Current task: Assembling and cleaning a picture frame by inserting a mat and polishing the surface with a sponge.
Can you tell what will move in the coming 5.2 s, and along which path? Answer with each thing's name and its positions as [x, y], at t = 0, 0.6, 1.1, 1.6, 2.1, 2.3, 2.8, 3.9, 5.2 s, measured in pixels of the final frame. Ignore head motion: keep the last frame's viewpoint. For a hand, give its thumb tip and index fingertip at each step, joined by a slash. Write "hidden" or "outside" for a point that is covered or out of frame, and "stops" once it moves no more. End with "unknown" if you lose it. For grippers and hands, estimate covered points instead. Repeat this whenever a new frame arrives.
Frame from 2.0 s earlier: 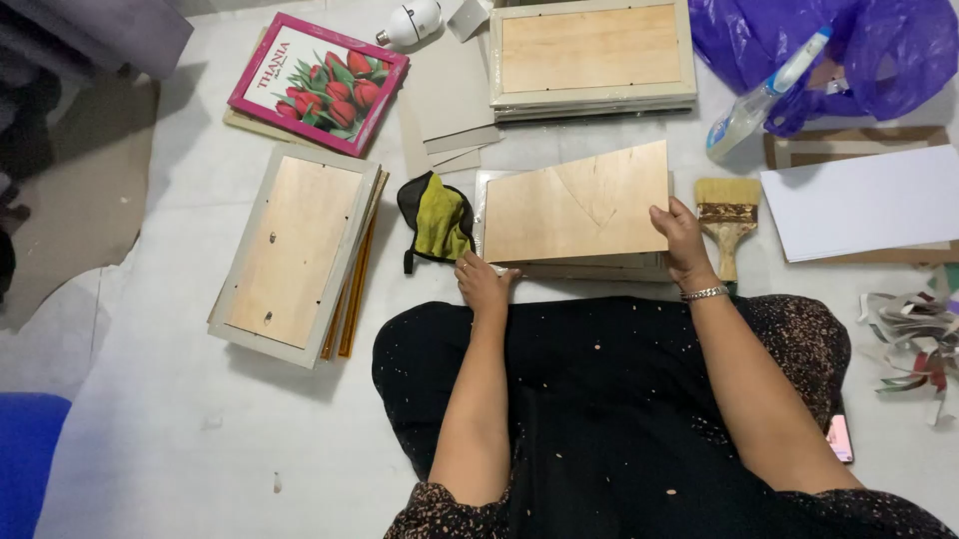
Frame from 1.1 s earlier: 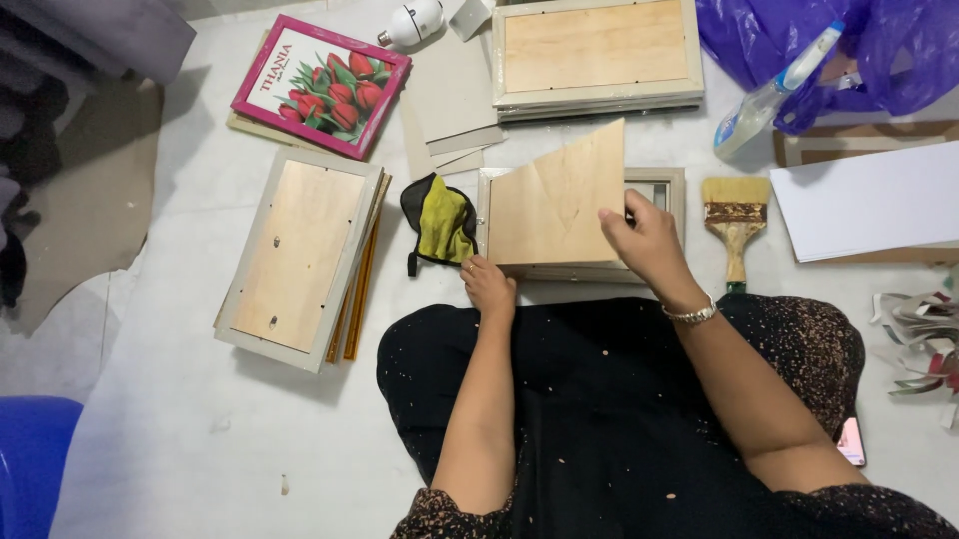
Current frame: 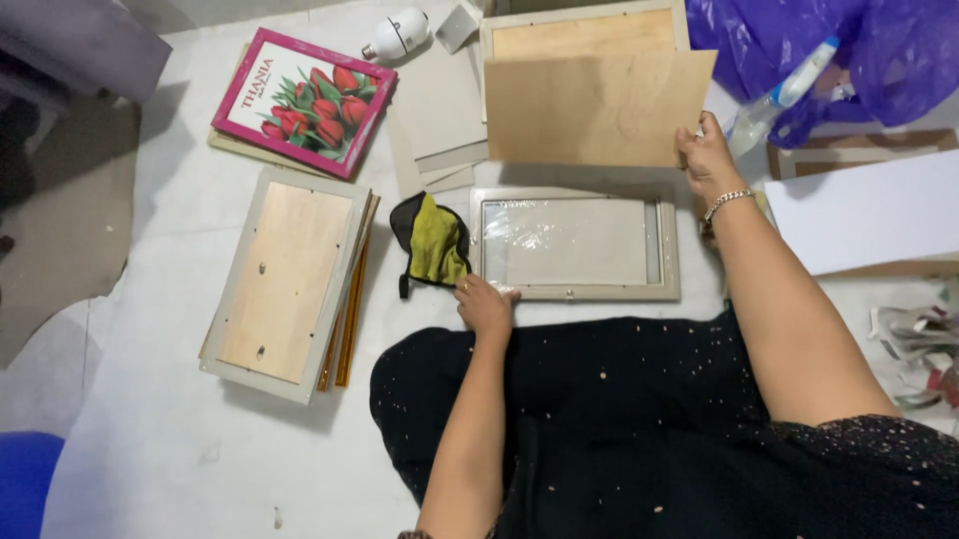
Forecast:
plywood backing board: [596, 109] [597, 164] stops
clear plastic film: [551, 240] [551, 240] [551, 240] [561, 245] [564, 249] [563, 243] [507, 219] [431, 250] [431, 250]
grey cardboard sheet: [566, 241] [566, 241] [566, 241] [566, 241] [566, 241] [566, 241] [566, 241] [566, 241] [620, 165]
yellow and black cleaning cloth: [432, 241] [432, 241] [432, 241] [432, 241] [432, 241] [439, 241] [405, 283] [402, 294] [411, 300]
left hand: [515, 294]/[475, 283] [520, 298]/[479, 286] [525, 303]/[481, 292] [536, 307]/[519, 274] [517, 291]/[502, 259] [466, 267]/[465, 238] [459, 295]/[426, 259] [424, 272]/[381, 268] [512, 321]/[478, 271]
right hand: [680, 129]/[686, 119] [662, 155]/[685, 131] [640, 279]/[670, 258] [623, 283]/[624, 279] [621, 258]/[633, 252] [619, 258]/[630, 250] [539, 241]/[538, 227] [647, 271]/[647, 265] [686, 206]/[691, 196]

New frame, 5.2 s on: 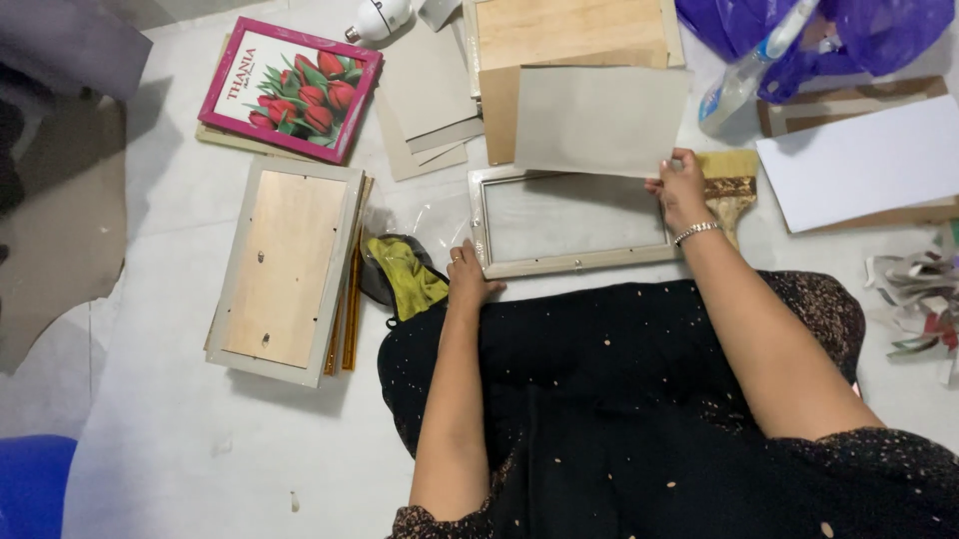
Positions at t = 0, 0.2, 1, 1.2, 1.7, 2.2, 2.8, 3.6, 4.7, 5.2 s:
grey cardboard sheet: [599, 121] [547, 100] [429, 107] stops
wide wooden paintbrush: [728, 193] [728, 193] [728, 193] [728, 193] [712, 181] [717, 177] [719, 178] [524, 223] [672, 164] [519, 191]
left hand: [504, 288]/[467, 242] [504, 289]/[464, 242] [483, 266]/[450, 248] [495, 284]/[464, 243] [495, 281]/[449, 242] [500, 276]/[471, 257] stops
right hand: [668, 159]/[672, 148] [602, 158]/[609, 144] [415, 168]/[420, 168] [438, 180]/[440, 186] [706, 225]/[726, 227] [710, 211]/[732, 201] [727, 161]/[733, 155] [539, 215]/[541, 209] [696, 133]/[702, 147] [528, 180]/[528, 170]

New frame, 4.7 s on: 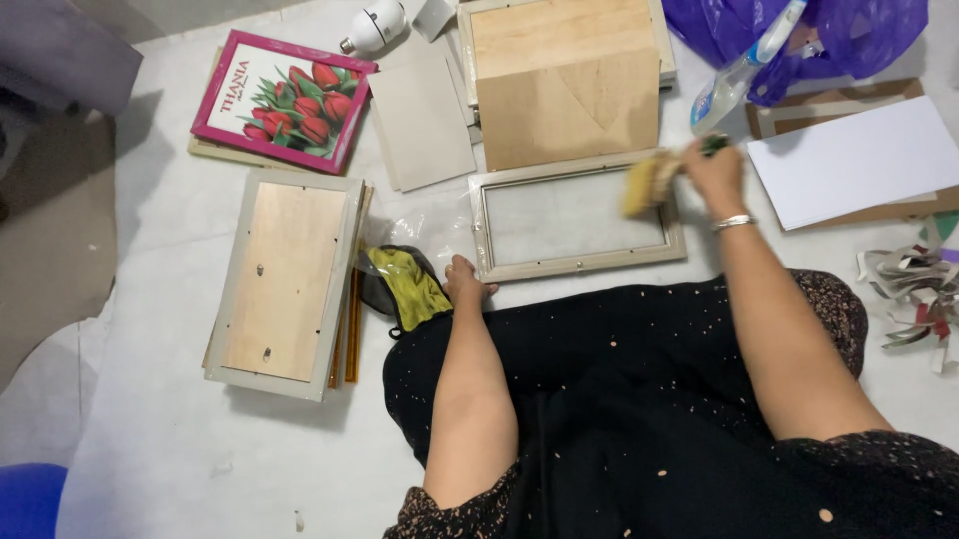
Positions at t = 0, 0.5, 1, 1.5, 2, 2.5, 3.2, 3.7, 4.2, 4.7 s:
wide wooden paintbrush: [664, 174] [516, 201] [687, 150] [607, 203] [545, 232] [705, 194] [547, 230] [584, 181] [672, 188] [539, 222]
right hand: [686, 144]/[691, 157] [523, 190]/[523, 180] [677, 143]/[678, 138] [615, 193]/[619, 188] [549, 225]/[552, 213] [686, 195]/[692, 188] [563, 207]/[563, 203] [596, 168]/[598, 169] [662, 170]/[667, 164] [548, 210]/[548, 202]

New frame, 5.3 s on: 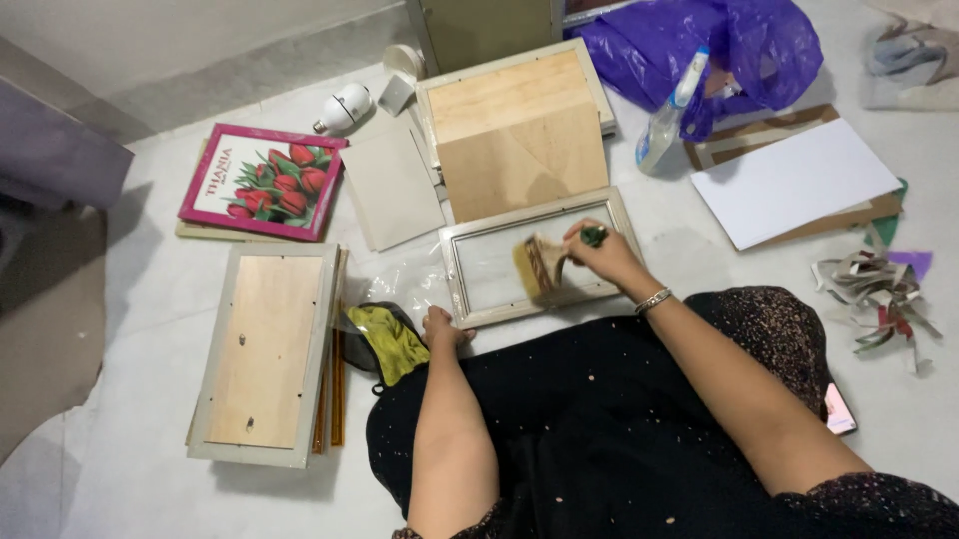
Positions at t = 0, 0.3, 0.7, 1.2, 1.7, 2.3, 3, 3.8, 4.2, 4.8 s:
wide wooden paintbrush: [550, 260] [664, 217] [665, 209] [657, 218] stops
clear spray bottle: [670, 117] [670, 117] [670, 117] [670, 117] [649, 104] [659, 208] [633, 256] [660, 138] [651, 133] [646, 132]
yellow and black cleaning cloth: [387, 340] [387, 340] [387, 340] [387, 340] [387, 340] [387, 340] [387, 340] [387, 340] [387, 340] [374, 322]
left hand: [473, 337]/[445, 319] [470, 337]/[441, 318] [467, 334]/[439, 317] [466, 332]/[439, 315] [462, 333]/[437, 314] [467, 336]/[439, 318] [468, 339]/[439, 320] [467, 337]/[440, 324] [467, 337]/[445, 319] [405, 326]/[361, 336]
right hand: [565, 247]/[566, 238] [649, 221]/[649, 210] [658, 235]/[656, 222] [651, 206]/[663, 198] [641, 87]/[675, 71] [642, 166]/[645, 167] [589, 254]/[607, 259] [659, 107]/[682, 94] [653, 152]/[681, 124] [612, 248]/[614, 240]

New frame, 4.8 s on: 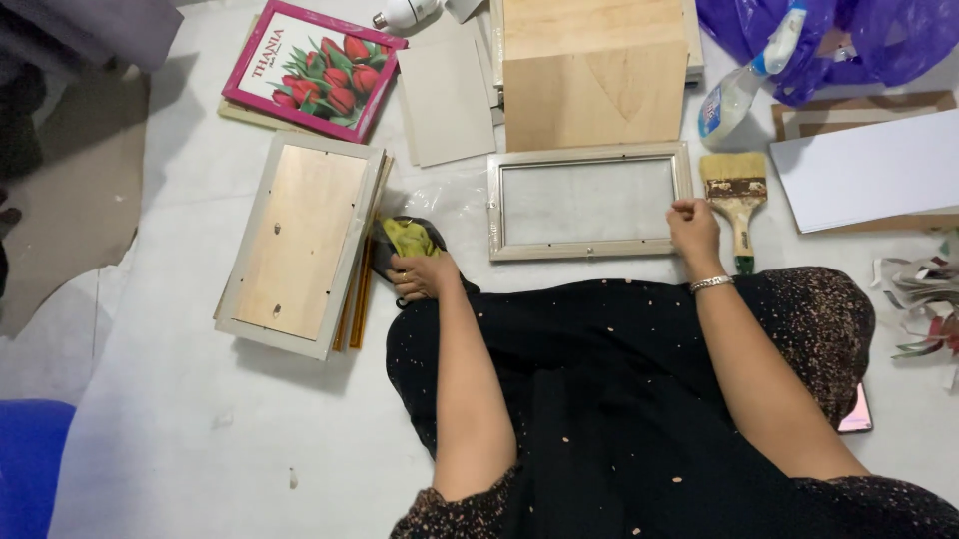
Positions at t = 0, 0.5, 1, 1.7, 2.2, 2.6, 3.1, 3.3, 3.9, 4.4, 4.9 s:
yellow and black cleaning cloth: [409, 246] [403, 271] [589, 224] [537, 199] [574, 207] [533, 181] [530, 178] [548, 182] [555, 188] [681, 196] [523, 210]
left hand: [438, 255]/[394, 257] [403, 254]/[407, 263] [604, 254]/[582, 237] [510, 255]/[495, 226] [508, 251]/[491, 244] stops
right hand: [668, 214]/[673, 205] [657, 222]/[657, 214] [588, 216]/[590, 207] [532, 230]/[520, 209] [583, 239]/[569, 221] [535, 214]/[523, 196] [523, 199]/[520, 184] [541, 211]/[534, 190] [535, 215]/[541, 196] [676, 216]/[672, 199] [527, 233]/[511, 222]

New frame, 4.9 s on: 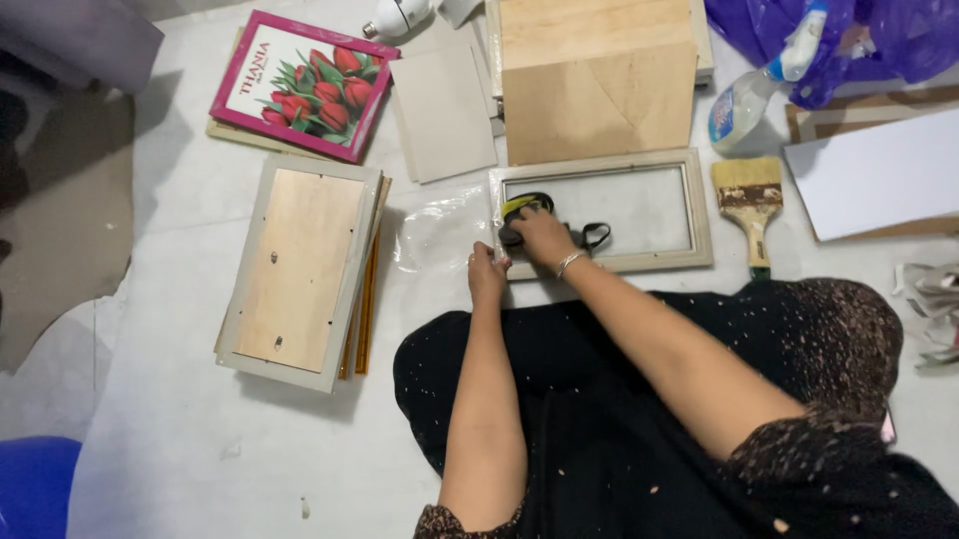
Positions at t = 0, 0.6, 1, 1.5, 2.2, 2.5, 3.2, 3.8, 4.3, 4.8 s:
yellow and black cleaning cloth: [526, 217] [636, 214] [532, 230] [523, 229] [595, 221] [520, 231] [590, 210] [663, 209] [538, 236] [537, 234]
right hand: [531, 240]/[514, 229] [642, 226]/[617, 222] [542, 237]/[529, 244] [537, 239]/[526, 247] [606, 234]/[588, 239] [523, 245]/[518, 252] [598, 239]/[578, 226] [658, 209]/[660, 185] [525, 259]/[518, 235] [518, 246]/[520, 220]

